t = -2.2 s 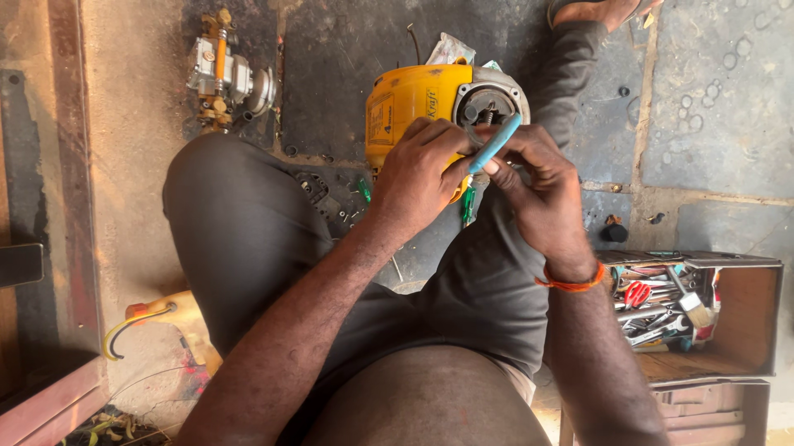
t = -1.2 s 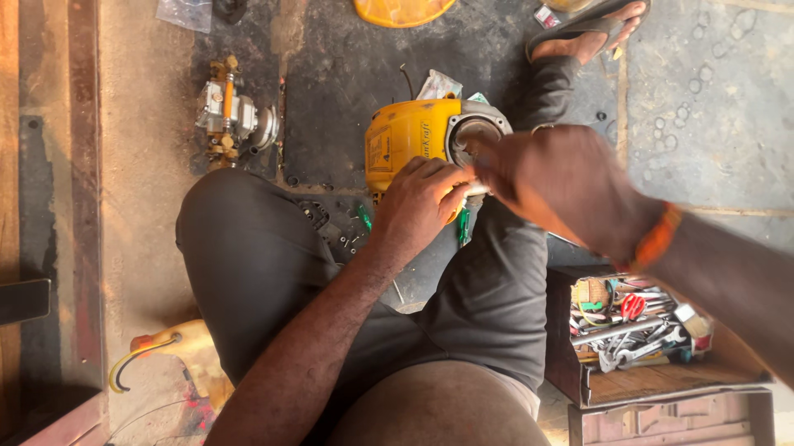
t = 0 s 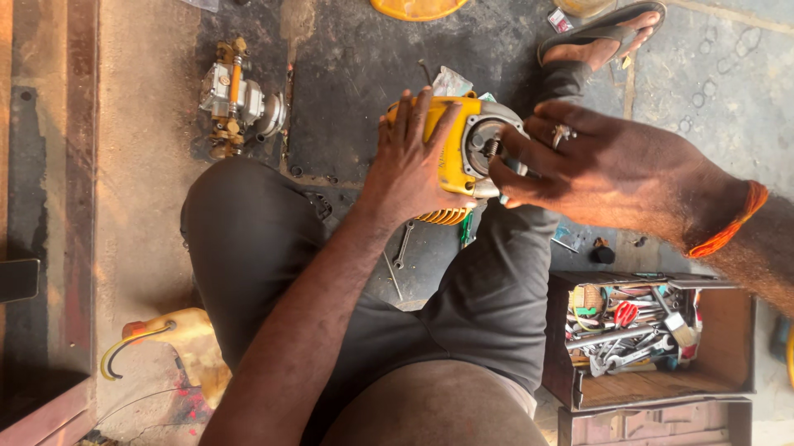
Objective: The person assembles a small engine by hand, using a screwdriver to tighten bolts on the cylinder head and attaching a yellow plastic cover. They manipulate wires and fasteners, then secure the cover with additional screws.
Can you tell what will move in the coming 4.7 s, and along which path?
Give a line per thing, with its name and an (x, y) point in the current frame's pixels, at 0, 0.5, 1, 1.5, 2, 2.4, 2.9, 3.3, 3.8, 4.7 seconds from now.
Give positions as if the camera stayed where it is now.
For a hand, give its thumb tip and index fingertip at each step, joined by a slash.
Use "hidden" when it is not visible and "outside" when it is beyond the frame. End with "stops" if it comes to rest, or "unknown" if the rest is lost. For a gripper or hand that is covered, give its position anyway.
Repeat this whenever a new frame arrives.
small engine with yellow cover: (449, 155) (456, 145) (462, 146) (466, 144) (467, 146) (451, 157) (469, 164) (463, 181) (462, 153) (469, 131)
left hand: (467, 210)/(451, 101) (474, 201)/(445, 98) (467, 204)/(450, 105) (461, 213)/(443, 117) (459, 217)/(435, 122) (384, 116)/(381, 129) (418, 138)/(395, 142) (433, 151)/(406, 164) (420, 122)/(406, 156) (449, 133)/(396, 86)
right hand: (535, 185)/(494, 156) (483, 184)/(515, 172) (584, 162)/(576, 153) (580, 252)/(582, 256) (557, 259)/(558, 258) (508, 190)/(528, 158) (549, 165)/(491, 153) (518, 144)/(472, 155) (521, 106)/(476, 133) (536, 111)/(500, 108)

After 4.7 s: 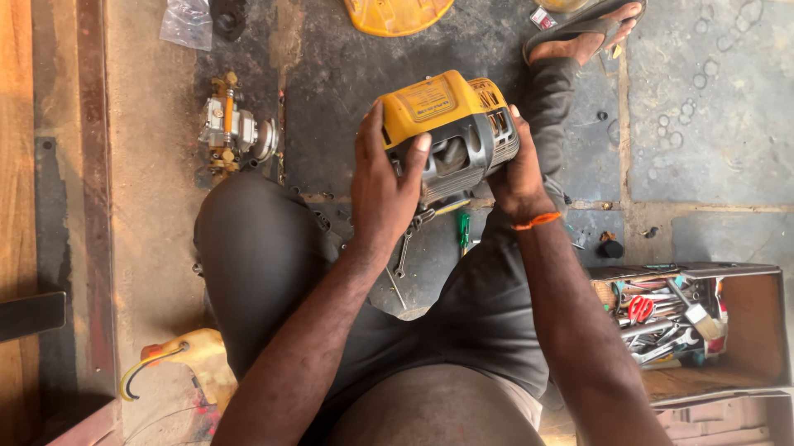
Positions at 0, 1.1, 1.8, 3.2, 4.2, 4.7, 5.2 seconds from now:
small engine with yellow cover: (447, 139) (460, 146) (446, 139) (430, 132) stops
left hand: (426, 142)/(374, 103) (425, 160)/(376, 118) (429, 161)/(376, 111) (321, 138)/(292, 122) (351, 117)/(336, 112) (345, 128)/(331, 123) (330, 130)/(319, 126)
right hand: (519, 112)/(484, 112) (550, 123)/(499, 112) (528, 118)/(488, 111) (403, 253)/(403, 244) (438, 240)/(438, 240) (457, 227)/(472, 215) (483, 196)/(491, 201)

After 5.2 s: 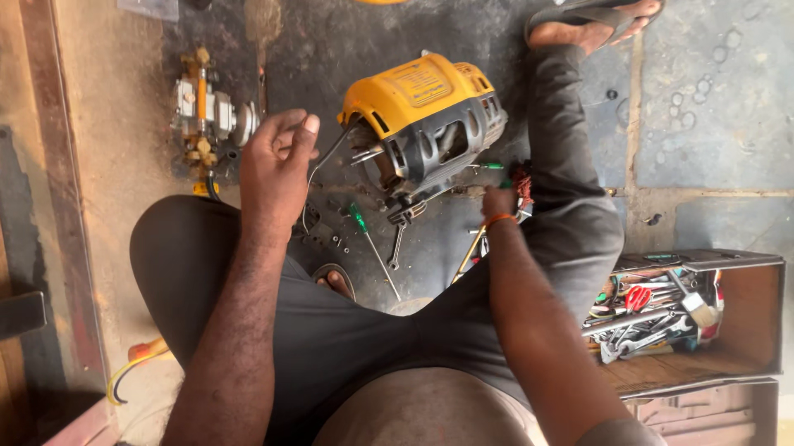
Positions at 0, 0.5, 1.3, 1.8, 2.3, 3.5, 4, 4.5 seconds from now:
long screwdriver with yellow shaft and green handle: (470, 251) (473, 223) (542, 240) outside hidden hidden hidden hidden
left hand: (314, 122)/(303, 114) (320, 126)/(306, 123) (390, 175)/(390, 173) (441, 287)/(459, 296) (404, 272)/(424, 254) (326, 177)/(337, 171) (332, 174)/(344, 167) (386, 145)/(402, 146)
right hand: (481, 178)/(489, 183) (469, 171)/(481, 170) (581, 166)/(580, 170) (470, 323)/(464, 291) unknown

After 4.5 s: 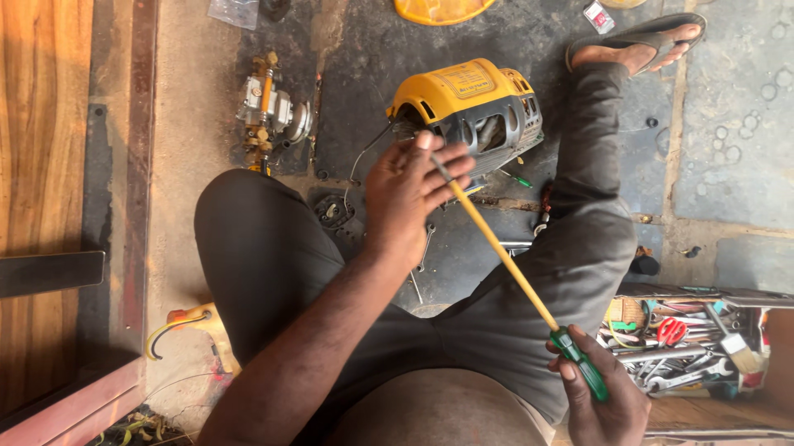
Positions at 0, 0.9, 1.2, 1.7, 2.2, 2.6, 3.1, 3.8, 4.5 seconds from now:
small engine with yellow cover: (465, 121) (465, 121) (465, 121) (465, 121) (465, 121) (465, 121) (465, 121) (442, 111) (440, 125)
long screwdriver with yellow shaft and green handle: (519, 278) (522, 264) (516, 259) (512, 259) (516, 261) (516, 262) (518, 261) (463, 249) (464, 246)
left hand: (427, 138)/(441, 142) (470, 165)/(486, 160) (471, 170)/(487, 165) (491, 205)/(498, 210) (493, 217)/(510, 223) (497, 219)/(516, 230) (498, 224)/(522, 235) (425, 147)/(405, 67) (415, 165)/(411, 67)
right hand: (564, 363)/(576, 330) (549, 353)/(569, 323) (540, 347)/(561, 319) (572, 350)/(545, 329) (584, 343)/(538, 354) (578, 349)/(539, 358) (577, 352)/(538, 367) (483, 340)/(510, 320) (490, 317)/(485, 303)

